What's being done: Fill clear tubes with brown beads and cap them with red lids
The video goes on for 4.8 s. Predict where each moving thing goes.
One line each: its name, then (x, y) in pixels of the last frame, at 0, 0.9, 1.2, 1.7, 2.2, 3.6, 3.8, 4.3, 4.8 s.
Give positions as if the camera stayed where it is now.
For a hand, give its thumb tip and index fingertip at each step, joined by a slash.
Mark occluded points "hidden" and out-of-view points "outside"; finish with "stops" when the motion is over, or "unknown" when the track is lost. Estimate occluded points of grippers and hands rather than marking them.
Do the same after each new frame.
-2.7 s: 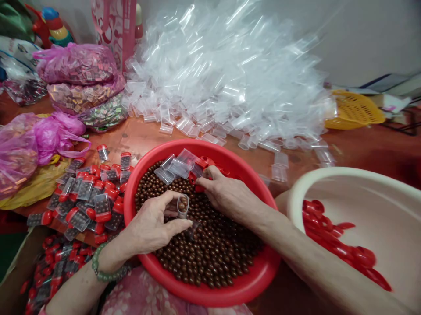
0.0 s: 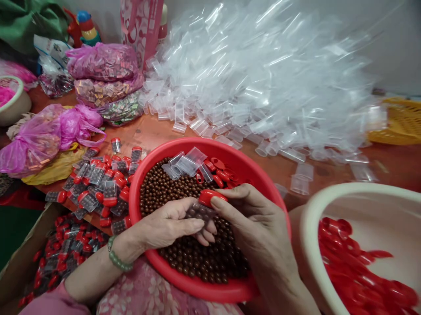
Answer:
clear plastic tube: (201, 213) (198, 205) (194, 208) (195, 212) (197, 209) (198, 224) (194, 217) (193, 226) (163, 236)
red lid: (212, 198) (202, 193) (199, 193) (198, 198) (202, 199) (199, 215) (198, 206) (194, 213) (168, 226)
left hand: (211, 225)/(212, 223) (203, 209)/(205, 214) (199, 204)/(203, 215) (196, 209)/(202, 224) (204, 214)/(200, 219) (204, 232)/(197, 232) (203, 220)/(206, 224) (186, 199)/(188, 215) (158, 212)/(170, 228)
right hand: (213, 200)/(218, 197) (190, 212)/(195, 184) (183, 213)/(193, 183) (181, 218)/(194, 183) (198, 214)/(200, 192) (202, 228)/(191, 209) (179, 230)/(194, 190) (178, 223)/(183, 197) (173, 235)/(166, 210)

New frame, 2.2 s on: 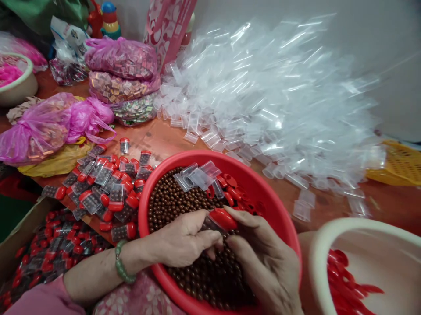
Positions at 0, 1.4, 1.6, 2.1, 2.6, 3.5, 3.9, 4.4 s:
clear plastic tube: (214, 227) (212, 243) (210, 236) (204, 243) (170, 249) (86, 181) stops
red lid: (223, 219) (219, 236) (218, 225) (208, 230) (177, 239) (90, 172) stops
clear plastic tube: hidden hidden hidden hidden hidden (201, 237) (201, 241) (210, 238)
clear plastic tube: hidden hidden hidden hidden hidden (194, 168) (183, 202) hidden
left hand: (225, 235)/(220, 241) (222, 255)/(215, 254) (236, 248)/(228, 248) (201, 215)/(203, 232) (175, 227)/(184, 245) (184, 182)/(190, 187) (168, 199)/(172, 204) (192, 231)/(208, 213)
right hand: (219, 235)/(222, 211) (222, 251)/(215, 229) (194, 248)/(222, 210) (192, 240)/(207, 215) (189, 255)/(185, 226) (227, 222)/(205, 219) (218, 242)/(189, 234) (211, 238)/(199, 234)

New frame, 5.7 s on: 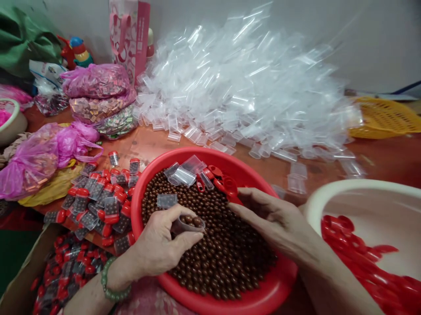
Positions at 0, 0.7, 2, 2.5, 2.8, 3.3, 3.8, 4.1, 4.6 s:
clear plastic tube: (188, 225) (188, 224) (174, 212) (172, 210) (173, 211) (178, 219) (179, 216) (175, 218) (175, 220)
red lid: (231, 190) hidden (196, 214) (196, 220) (195, 220) (187, 208) (209, 206) (185, 210) (185, 212)
left hand: (203, 230)/(200, 227) (198, 233)/(197, 233) (189, 218)/(195, 212) (187, 217)/(189, 209) (188, 219)/(187, 212) (192, 229)/(198, 227) (193, 227)/(195, 221) (193, 229)/(196, 227) (194, 231)/(187, 231)

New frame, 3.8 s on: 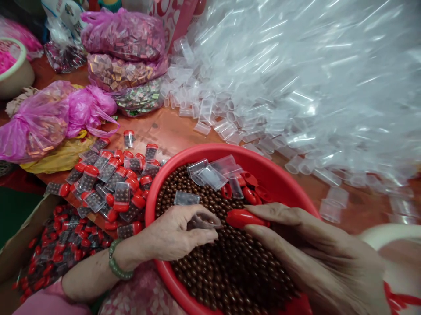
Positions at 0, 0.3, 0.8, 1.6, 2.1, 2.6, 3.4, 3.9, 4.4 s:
clear plastic tube: (203, 221) (203, 225) (203, 227) (193, 229) (146, 199) (111, 176) stops
red lid: (245, 219) (214, 216) (211, 218) (196, 214) (161, 245) (118, 165) stops
clear plastic tube: (187, 199) (187, 199) (187, 199) (187, 199) (187, 199) (197, 208) hidden hidden (212, 232)
left hand: (220, 238)/(223, 231) (225, 244)/(229, 242) (229, 248)/(215, 243) (187, 198)/(211, 216) (155, 235)/(163, 263) (162, 198)/(165, 180) (189, 218)/(200, 215) (183, 213)/(196, 194) (217, 244)/(238, 218)
right hand: (244, 224)/(240, 212) (216, 222)/(214, 217) (209, 239)/(208, 216) (190, 233)/(194, 208) (188, 255)/(174, 228) (202, 213)/(193, 205) (235, 212)/(222, 219) (198, 233)/(180, 220) (220, 252)/(196, 226)

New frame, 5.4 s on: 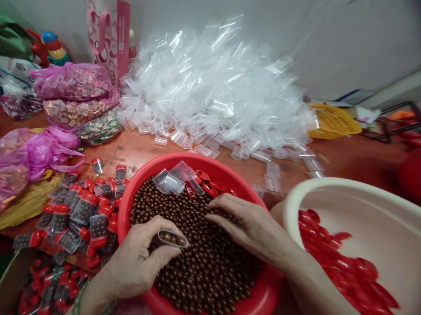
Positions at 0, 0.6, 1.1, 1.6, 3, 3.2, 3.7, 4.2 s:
clear plastic tube: (171, 238) (158, 222) (162, 223) (161, 225) (162, 223) (162, 224) (165, 229) (167, 234)
red lid: hidden hidden hidden (204, 191) (188, 238) (185, 238) (180, 244) (173, 223)
clear plastic tube: hidden (193, 181) (188, 210) stops
left hand: (178, 249)/(185, 248) (175, 231)/(176, 222) (174, 229)/(177, 223) (180, 236)/(181, 228) (185, 238)/(176, 228) (182, 235)/(178, 230) (188, 238)/(183, 232) (194, 244)/(186, 238)
right hand: (208, 215)/(208, 215) (197, 190)/(199, 183) (199, 189)/(195, 190) (203, 197)/(206, 196) (200, 246)/(181, 226) (194, 249)/(180, 235) (180, 249)/(174, 241) (180, 228)/(170, 225)

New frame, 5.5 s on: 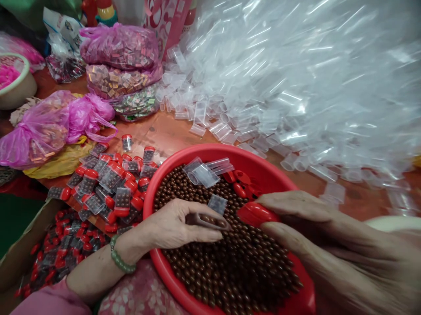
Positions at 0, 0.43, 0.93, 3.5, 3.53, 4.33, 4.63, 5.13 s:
red lid: (257, 214) (255, 218) (233, 216) (258, 202) (256, 201) (211, 207) (211, 207) (218, 211)
left hand: (226, 241)/(229, 233) (231, 239)/(236, 231) (229, 240)/(227, 233) (221, 236)/(220, 231) (221, 236)/(220, 230) (214, 235)/(209, 237) (214, 240)/(208, 240) (217, 240)/(211, 235)
right hand: (261, 220)/(261, 205) (257, 223)/(259, 210) (242, 221)/(233, 211) (268, 214)/(254, 204) (265, 212)/(256, 200) (215, 213)/(215, 207) (211, 211)/(213, 207) (221, 217)/(225, 211)

